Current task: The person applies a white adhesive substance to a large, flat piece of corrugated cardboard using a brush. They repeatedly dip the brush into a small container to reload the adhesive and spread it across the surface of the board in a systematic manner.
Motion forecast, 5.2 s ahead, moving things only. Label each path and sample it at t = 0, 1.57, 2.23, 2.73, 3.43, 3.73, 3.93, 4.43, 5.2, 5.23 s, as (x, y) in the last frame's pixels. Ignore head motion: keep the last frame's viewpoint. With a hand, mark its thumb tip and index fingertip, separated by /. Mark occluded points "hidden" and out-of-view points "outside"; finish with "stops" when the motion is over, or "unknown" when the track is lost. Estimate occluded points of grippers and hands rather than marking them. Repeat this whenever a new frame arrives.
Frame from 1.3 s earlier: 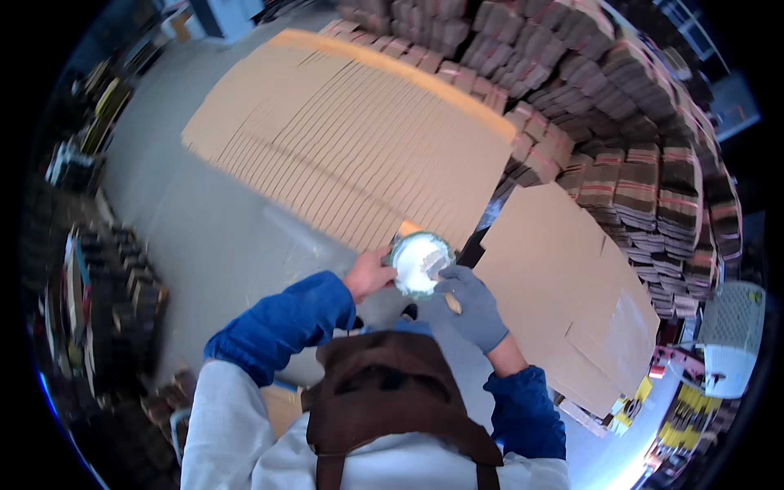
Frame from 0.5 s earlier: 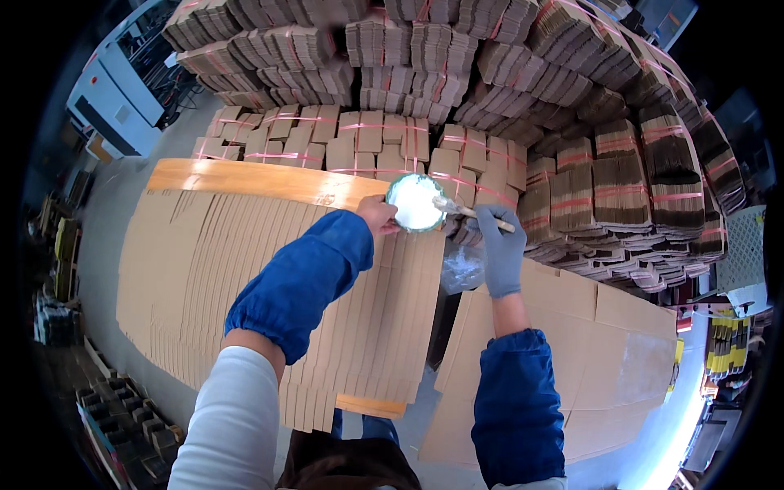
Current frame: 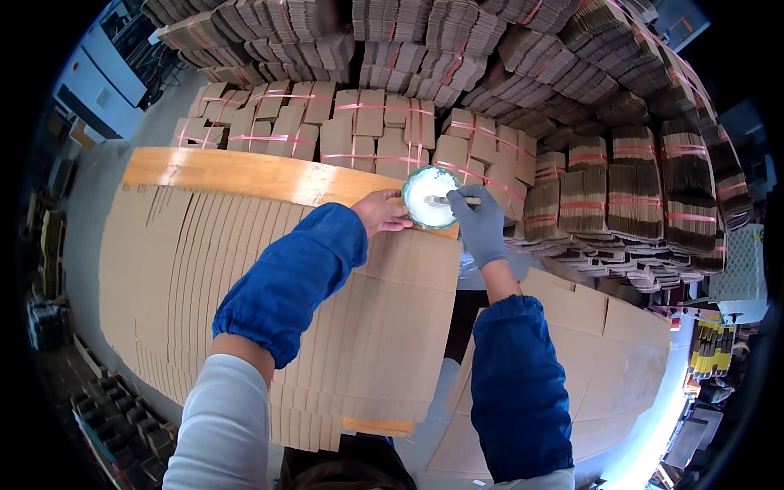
wooden-handled brush: (450, 201) (472, 195) (498, 197) (383, 330) (341, 308) (398, 326) (404, 332) (334, 330) (398, 343) (418, 345)
left hand: (406, 206)/(404, 199) (271, 333)/(275, 329) (275, 344)/(279, 315) (272, 341)/(277, 312) (277, 336)/(278, 307) stops
right hand: (450, 197)/(455, 198) (504, 206)/(488, 209) (517, 214)/(501, 206) (390, 337)/(392, 330) (362, 306)/(362, 302) (420, 327)/(417, 322) (429, 336)/(425, 332) (356, 328)/(355, 325) (404, 366)/(405, 354) (411, 365)/(412, 353)

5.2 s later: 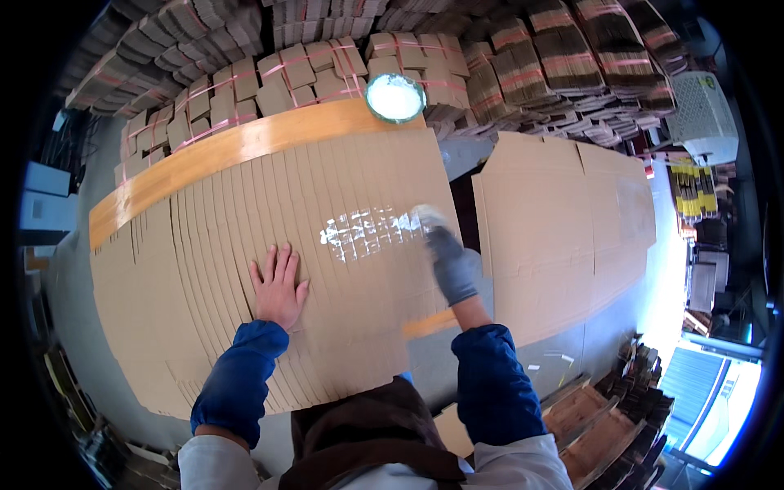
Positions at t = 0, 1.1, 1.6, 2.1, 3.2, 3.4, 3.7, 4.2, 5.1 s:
wooden-handled brush: (432, 225) (442, 249) (453, 279) (457, 281) (439, 231) (418, 225) (431, 205) (447, 188) (456, 260)
right hand: (435, 247)/(431, 235) (435, 271)/(431, 257) (442, 303)/(439, 291) (454, 300)/(451, 290) (438, 246)/(437, 233) (417, 246)/(414, 235) (434, 225)/(430, 216) (447, 201)/(446, 193) (461, 271)/(460, 263)

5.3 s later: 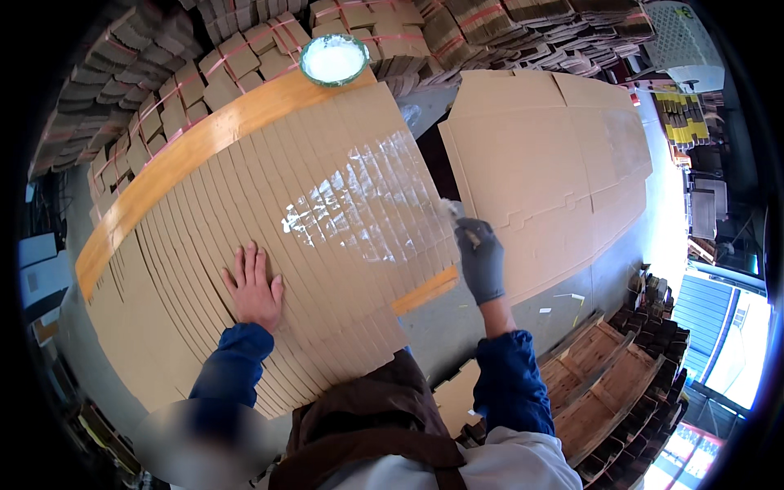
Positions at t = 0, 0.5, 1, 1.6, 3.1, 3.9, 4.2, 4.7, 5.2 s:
wooden-handled brush: (459, 220) (428, 235) (350, 192) (347, 160) (366, 161) (405, 143) (413, 146) (385, 173) (370, 261)
right hand: (460, 232)/(460, 225) (435, 251)/(433, 241) (355, 208)/(349, 197) (350, 159)/(349, 154) (369, 182)/(362, 175) (406, 157)/(402, 148) (407, 156)/(405, 148) (393, 188)/(388, 181) (386, 283)/(376, 276)

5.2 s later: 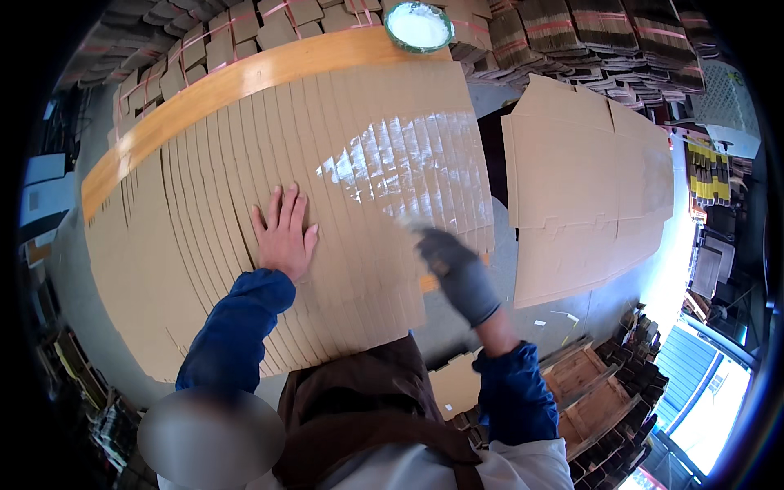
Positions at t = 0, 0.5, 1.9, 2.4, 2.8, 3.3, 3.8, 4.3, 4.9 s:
wooden-handled brush: (420, 230) (443, 238) (487, 230) (433, 210) (465, 169) (488, 62) (434, 21) (429, 24) (457, 34)
right hand: (432, 256)/(422, 248) (444, 267)/(438, 257) (479, 258)/(473, 249) (440, 237)/(435, 226) (469, 183)/(465, 172) (497, 65)/(496, 62) (430, 13)/(432, 18) (426, 24)/(429, 22) (482, 39)/(476, 40)

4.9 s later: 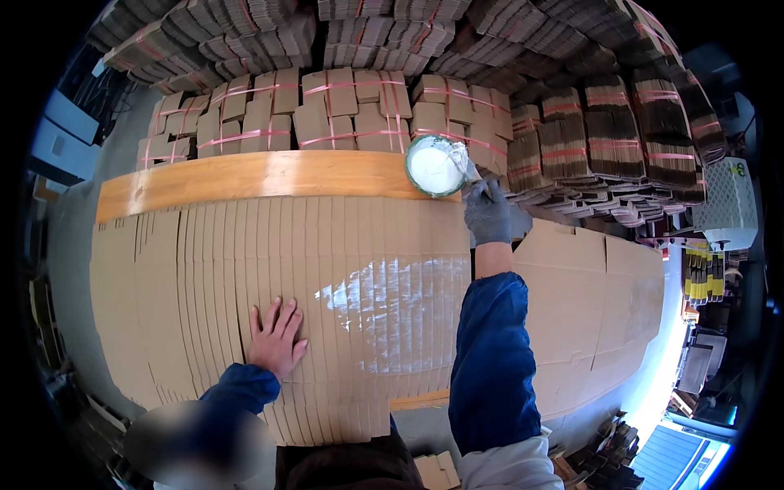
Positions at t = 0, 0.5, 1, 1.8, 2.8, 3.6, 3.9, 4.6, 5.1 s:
wooden-handled brush: (472, 171) (469, 176) (506, 289) (468, 297) (468, 326) (469, 362) (468, 360) (427, 315) (461, 274)
right hand: (494, 181)/(488, 181) (486, 170)/(481, 171) (522, 292)/(521, 286) (465, 301)/(469, 294) (469, 336)/(473, 330) (476, 366)/(477, 362) (467, 366)/(470, 362) (439, 315)/(442, 310) (458, 278)/(460, 274)

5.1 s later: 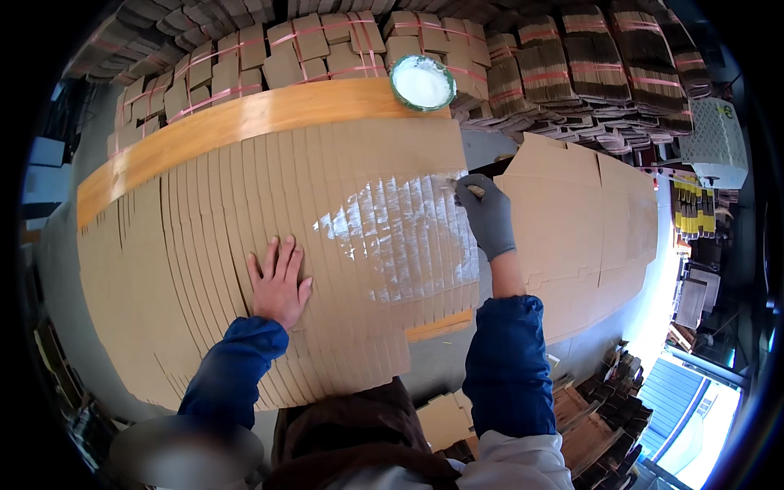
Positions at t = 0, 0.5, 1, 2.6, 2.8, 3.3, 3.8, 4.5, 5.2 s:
wooden-handled brush: (461, 186) (423, 178) (475, 172) (368, 177) (364, 179) (325, 230) (386, 232) (355, 310) (460, 285)
right hand: (459, 190)/(460, 186) (427, 175)/(428, 173) (473, 171)/(475, 172) (355, 183)/(359, 182) (366, 175)/(368, 176) (331, 237)/(334, 228) (385, 243)/(383, 234) (362, 329)/(357, 319) (458, 305)/(455, 296)

